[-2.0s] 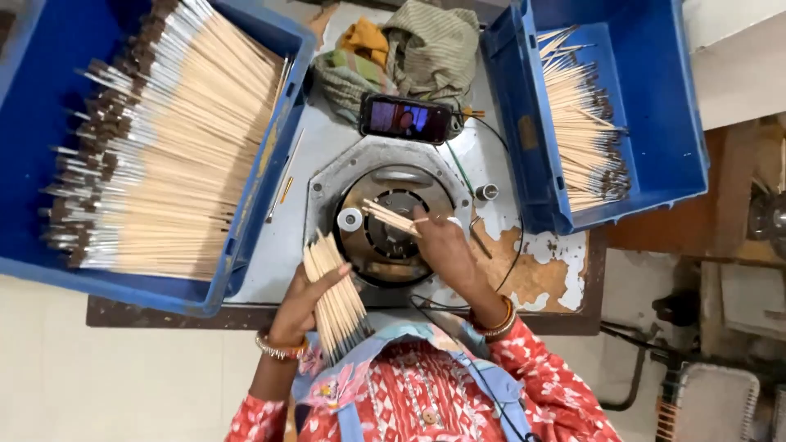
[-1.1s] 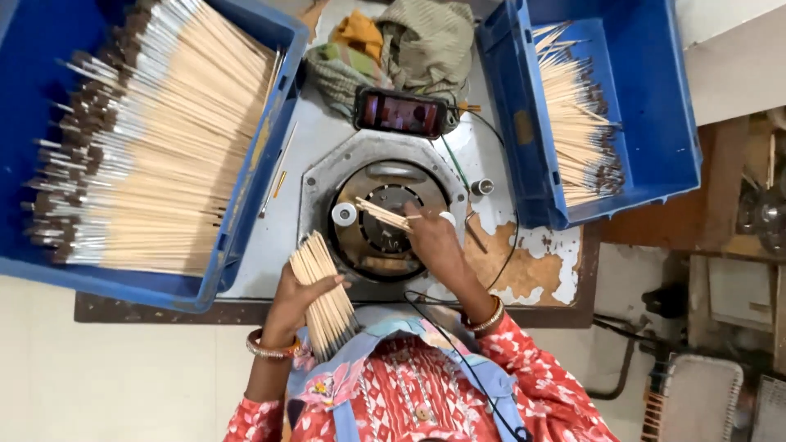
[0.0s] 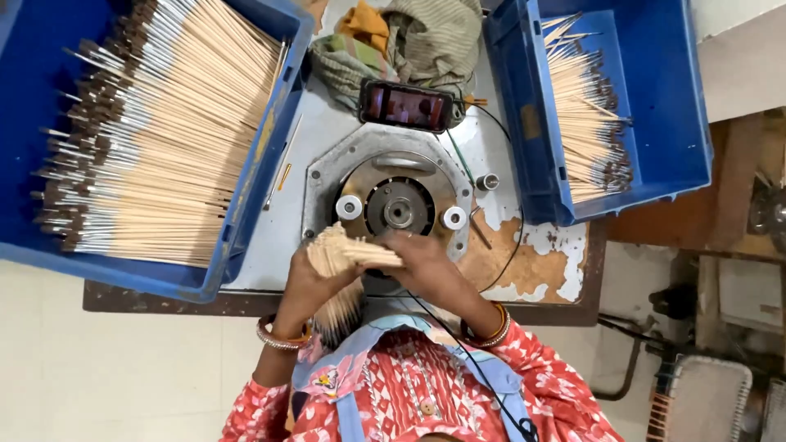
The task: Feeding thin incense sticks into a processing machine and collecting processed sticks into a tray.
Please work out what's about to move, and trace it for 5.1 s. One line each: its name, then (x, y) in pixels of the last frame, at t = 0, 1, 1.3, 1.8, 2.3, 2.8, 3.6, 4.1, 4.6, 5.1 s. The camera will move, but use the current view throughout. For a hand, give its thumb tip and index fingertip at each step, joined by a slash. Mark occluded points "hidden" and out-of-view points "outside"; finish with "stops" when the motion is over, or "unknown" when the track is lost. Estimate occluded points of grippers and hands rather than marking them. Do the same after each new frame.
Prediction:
small bunch of thin wooden sticks: (379, 257) (408, 234) (438, 210) (414, 222) (391, 211) (393, 251) (388, 255) (393, 213) (401, 212) (390, 250)
left hand: (356, 270)/(351, 253) (361, 278)/(353, 254) (354, 266)/(346, 249) (358, 271)/(347, 246) (341, 258)/(338, 246) (371, 277)/(365, 241) (366, 277)/(366, 244) (346, 270)/(342, 252) (358, 263)/(350, 247) (368, 275)/(362, 242)
right hand: (381, 269)/(375, 243) (401, 253)/(395, 243) (430, 227)/(439, 203) (408, 240)/(402, 225) (414, 227)/(408, 201) (395, 266)/(395, 249) (398, 264)/(399, 253) (408, 223)/(404, 206) (429, 222)/(417, 201) (383, 264)/(385, 243)

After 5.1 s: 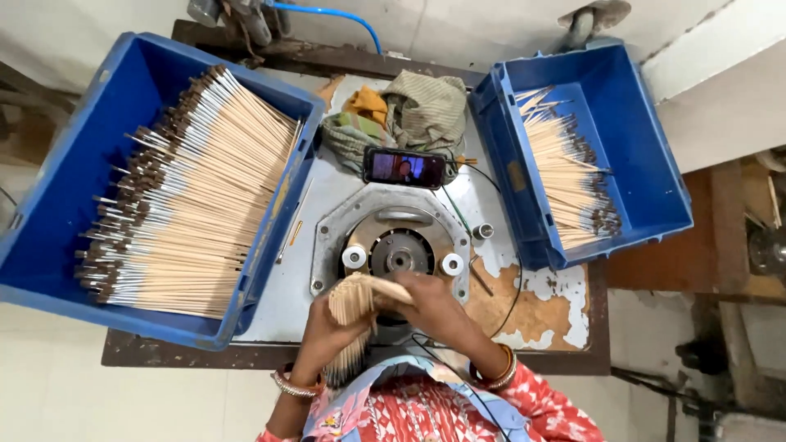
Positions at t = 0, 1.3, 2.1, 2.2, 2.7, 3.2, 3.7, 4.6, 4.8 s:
small bunch of thin wooden sticks: (392, 290) (395, 259) (397, 260) (396, 260) (434, 265) (400, 262) stops
left hand: (372, 315)/(366, 284) (351, 311)/(345, 293) (355, 310)/(348, 294) (349, 317)/(344, 304) (370, 309)/(366, 290) (357, 309)/(351, 290) (350, 301)/(346, 294) (344, 309)/(344, 297) (349, 315)/(346, 302)
right hand: (385, 303)/(387, 283) (415, 267)/(409, 253) (417, 270)/(412, 248) (413, 267)/(408, 245) (431, 275)/(427, 257) (406, 269)/(398, 249) (414, 267)/(409, 244) (412, 269)/(409, 247) (409, 267)/(403, 250)

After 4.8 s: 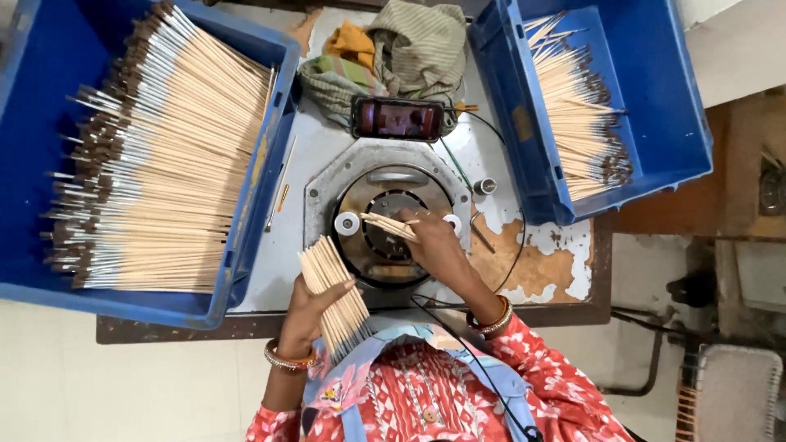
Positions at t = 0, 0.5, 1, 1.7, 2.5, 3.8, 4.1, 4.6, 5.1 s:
large bundle of thin wooden sticks: (334, 295) (346, 300) (342, 303) (333, 301) (332, 303) (345, 289) (339, 299) (358, 292) (362, 298)
small bunch of thin wooden sticks: (394, 227) (409, 229) (401, 253) (393, 231) (391, 228) (407, 226) (394, 233) (422, 237) (420, 240)
left hand: (347, 289)/(343, 275) (361, 284)/(355, 270) (363, 290)/(355, 272) (349, 290)/(343, 274) (348, 291)/(344, 278) (366, 286)/(361, 274) (359, 294)/(350, 278) (375, 291)/(369, 269) (384, 300)/(374, 271)
right hand: (406, 237)/(400, 220) (429, 247)/(426, 217) (403, 268)/(401, 243) (406, 238)/(396, 220) (411, 242)/(401, 217) (431, 235)/(418, 212) (412, 237)/(406, 221) (402, 255)/(411, 260) (398, 259)/(407, 265)

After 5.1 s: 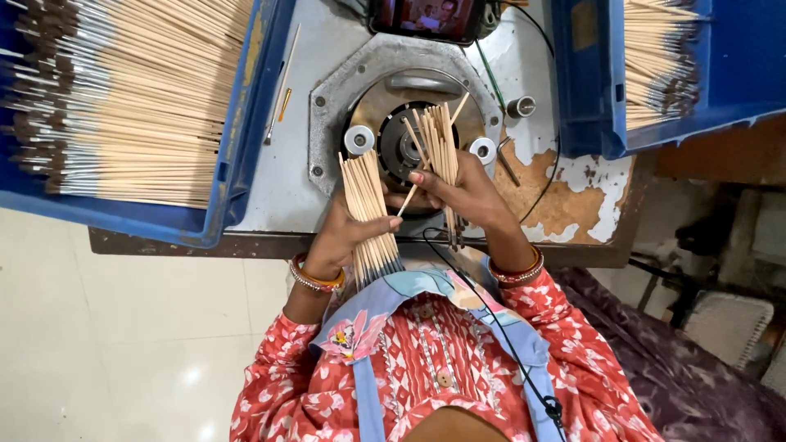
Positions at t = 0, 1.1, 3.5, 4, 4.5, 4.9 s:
large bundle of thin wooden sticks: (370, 217) (331, 217) hidden hidden (315, 204) (361, 215)
small bunch of thin wooden sticks: (441, 156) (608, 85) hidden hidden hidden hidden
small bunch of thin wooden sticks: hidden hidden (385, 134) (386, 134) (386, 133) (411, 182)
left hand: (394, 221)/(385, 189) (344, 204)/(341, 192) unknown
right hand: (414, 177)/(423, 184) (623, 76)/(616, 71) (409, 142)/(405, 125) (392, 143)/(397, 129) (416, 144)/(410, 130) (430, 200)/(424, 186)

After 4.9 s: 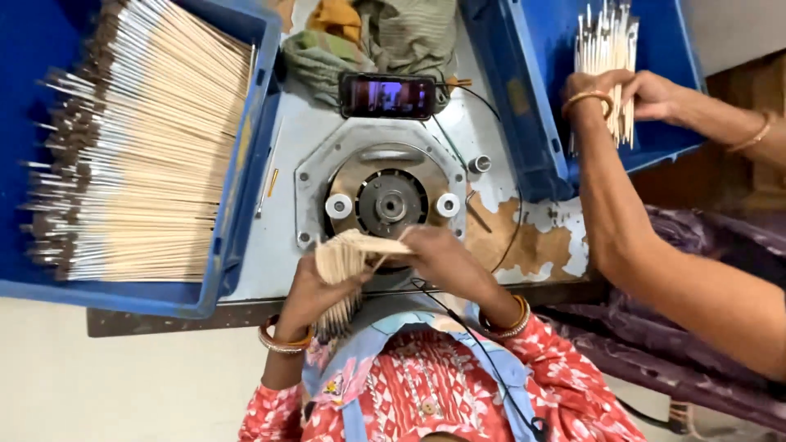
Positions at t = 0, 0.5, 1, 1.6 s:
large bundle of thin wooden sticks: (340, 280) (326, 287) (355, 276) (326, 284)
small bunch of thin wooden sticks: (382, 246) (387, 205) (372, 260) (389, 212)
left hand: (360, 275)/(357, 254) (342, 272)/(336, 258) (378, 282)/(376, 257) (338, 262)/(333, 253)
right hand: (401, 260)/(394, 248) (407, 213)/(401, 198) (408, 259)/(403, 243) (412, 214)/(404, 196)

